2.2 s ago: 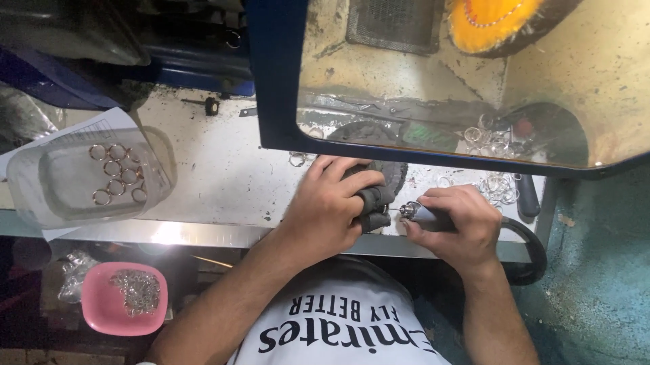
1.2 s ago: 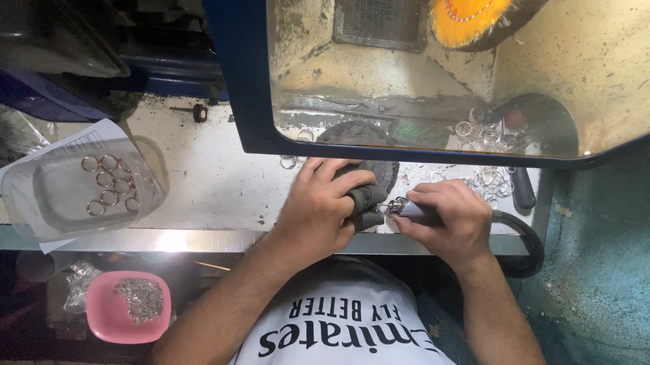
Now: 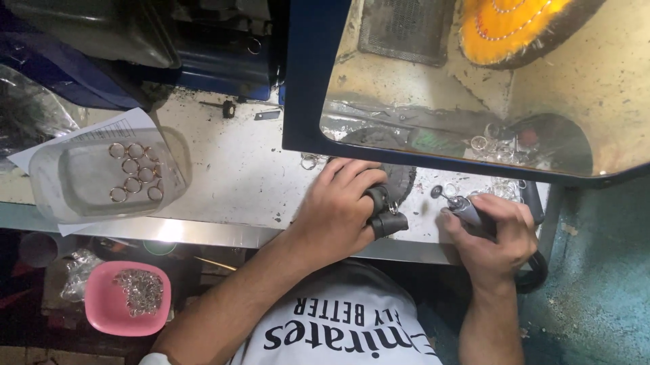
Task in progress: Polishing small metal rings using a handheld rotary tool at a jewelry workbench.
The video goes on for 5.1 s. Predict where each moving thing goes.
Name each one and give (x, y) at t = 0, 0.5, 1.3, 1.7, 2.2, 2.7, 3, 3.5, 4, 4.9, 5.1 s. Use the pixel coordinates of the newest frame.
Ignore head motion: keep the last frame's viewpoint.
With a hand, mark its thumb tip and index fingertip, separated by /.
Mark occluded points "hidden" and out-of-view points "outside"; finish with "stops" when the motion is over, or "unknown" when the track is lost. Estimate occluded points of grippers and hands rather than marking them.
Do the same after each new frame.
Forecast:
grey handheld rotary tool: (466, 211) (465, 210) (467, 213) (488, 219) (556, 236) (495, 181) (519, 188) (518, 152) (497, 162) (429, 189) (465, 194)
small silver ring: (393, 208) (362, 191) (306, 161) hidden hidden hidden hidden hidden hidden hidden hidden
small silver ring: hidden hidden hidden hidden (480, 202) (480, 202) (480, 202) (480, 202) (452, 200) (398, 195) (397, 195)
left hand: (395, 223)/(379, 198) (382, 217)/(373, 221) (335, 171)/(284, 180) (328, 215)/(311, 179) (376, 246)/(380, 210) (380, 237)/(382, 210) (376, 237)/(383, 209) (377, 238)/(382, 208) (379, 238)/(382, 208) (365, 231)/(373, 216) (365, 239)/(383, 225)
right hand: (443, 212)/(476, 203) (445, 206)/(474, 202) (446, 207)/(475, 203) (465, 213)/(497, 208) (536, 221)/(564, 215) (477, 178)/(496, 150) (500, 181)/(511, 158) (501, 157)/(512, 121) (481, 170)/(488, 141) (411, 199)/(421, 168) (441, 200)/(453, 175)

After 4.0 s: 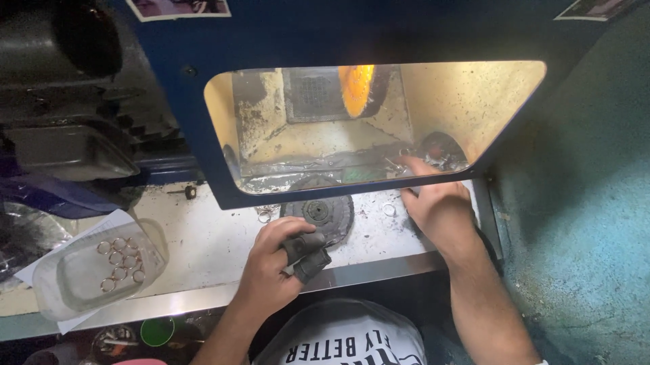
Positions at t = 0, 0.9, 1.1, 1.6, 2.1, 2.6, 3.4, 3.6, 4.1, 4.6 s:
grey handheld rotary tool: (409, 176) (359, 211) (387, 208) (371, 209) (368, 209) (370, 210) (383, 196) (383, 197) (368, 210) (384, 222)
small silver ring: (388, 216) (341, 223) (338, 223) (333, 233) (338, 232) (340, 235) stops
left hand: (324, 260)/(318, 235) (316, 259)/(317, 244) (321, 267)/(330, 250) (311, 269)/(325, 238) (329, 253)/(320, 243) (324, 248)/(324, 242) stops
right hand: (400, 186)/(398, 162) (346, 223)/(351, 196) (369, 217)/(376, 195) (344, 223)/(359, 198) (341, 232)/(360, 197) (342, 237)/(365, 200) (369, 198)/(391, 187) (369, 197)/(392, 186) (347, 233)/(371, 199) (376, 232)/(383, 213)

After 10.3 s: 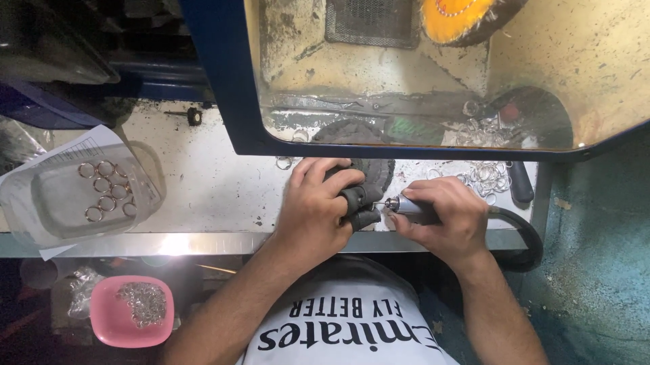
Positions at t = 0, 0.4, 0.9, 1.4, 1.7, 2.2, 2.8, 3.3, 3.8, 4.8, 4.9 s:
grey handheld rotary tool: (409, 206) (408, 208) (409, 209) (411, 208) (411, 209) (408, 207) (415, 210) (445, 205) (445, 205) stops
small silver ring: (372, 207) (373, 207) (372, 208) (373, 208) (373, 208) (373, 207) (371, 208) (371, 202) (362, 191) (344, 167) hidden
left hand: (343, 209)/(357, 205) (343, 211)/(356, 206) (344, 212)/(357, 206) (343, 210)/(357, 206) (344, 210)/(356, 207) (344, 209)/(356, 206) (346, 212)/(358, 207) (358, 207)/(354, 200) (355, 216)/(355, 219) (333, 176)/(352, 159) (319, 169)/(345, 158)
right hand: (388, 212)/(406, 192) (387, 213)/(404, 193) (390, 212)/(405, 194) (392, 213)/(408, 195) (392, 214)/(408, 196) (390, 212)/(404, 193) (393, 214)/(409, 195) (421, 207)/(452, 196) (420, 206)/(453, 193) (428, 202)/(457, 190) (428, 203)/(457, 191)

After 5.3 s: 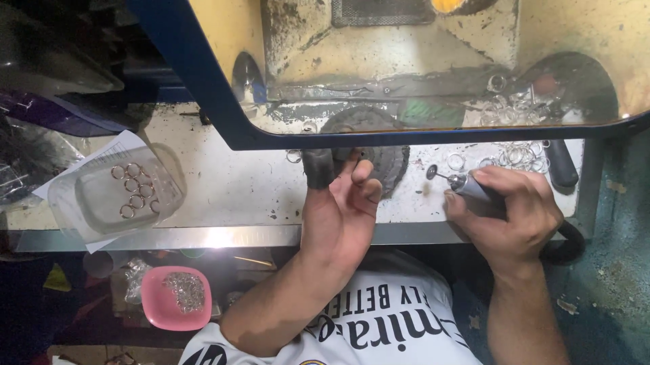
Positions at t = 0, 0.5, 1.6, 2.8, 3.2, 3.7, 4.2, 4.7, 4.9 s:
grey handheld rotary tool: (471, 188) (475, 191) (594, 211) (417, 177) (414, 168) (422, 169) (439, 171) (463, 152) (456, 149)
left hand: (315, 155)/(352, 141) (311, 170)/(270, 152) (361, 227)/(356, 194) (360, 223)/(360, 215) (357, 218)/(357, 203) (364, 202)/(372, 190) (373, 197)/(377, 188) (376, 201)/(381, 191) (378, 199)/(382, 190)
right hand: (453, 185)/(480, 178) (455, 191)/(485, 178) (553, 196)/(576, 190) (405, 188)/(405, 161) (396, 186)/(402, 150) (397, 187)/(416, 149) (400, 192)/(442, 151) (449, 156)/(478, 146) (444, 151)/(473, 148)

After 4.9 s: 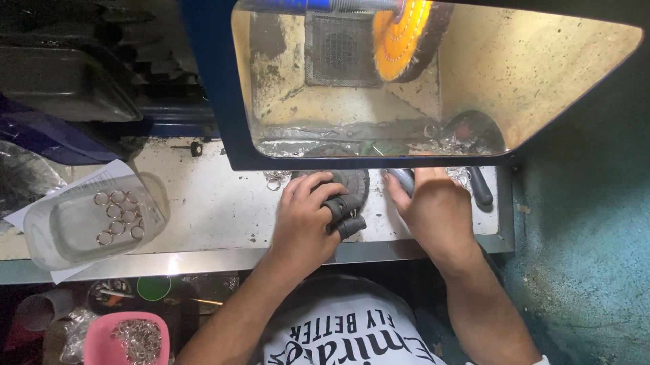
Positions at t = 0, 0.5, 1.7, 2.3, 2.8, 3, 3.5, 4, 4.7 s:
grey handheld rotary tool: (402, 179) (406, 180) (388, 213) stops
right hand: (393, 181)/(414, 179) (395, 184)/(418, 174) (370, 218)/(383, 201) stops

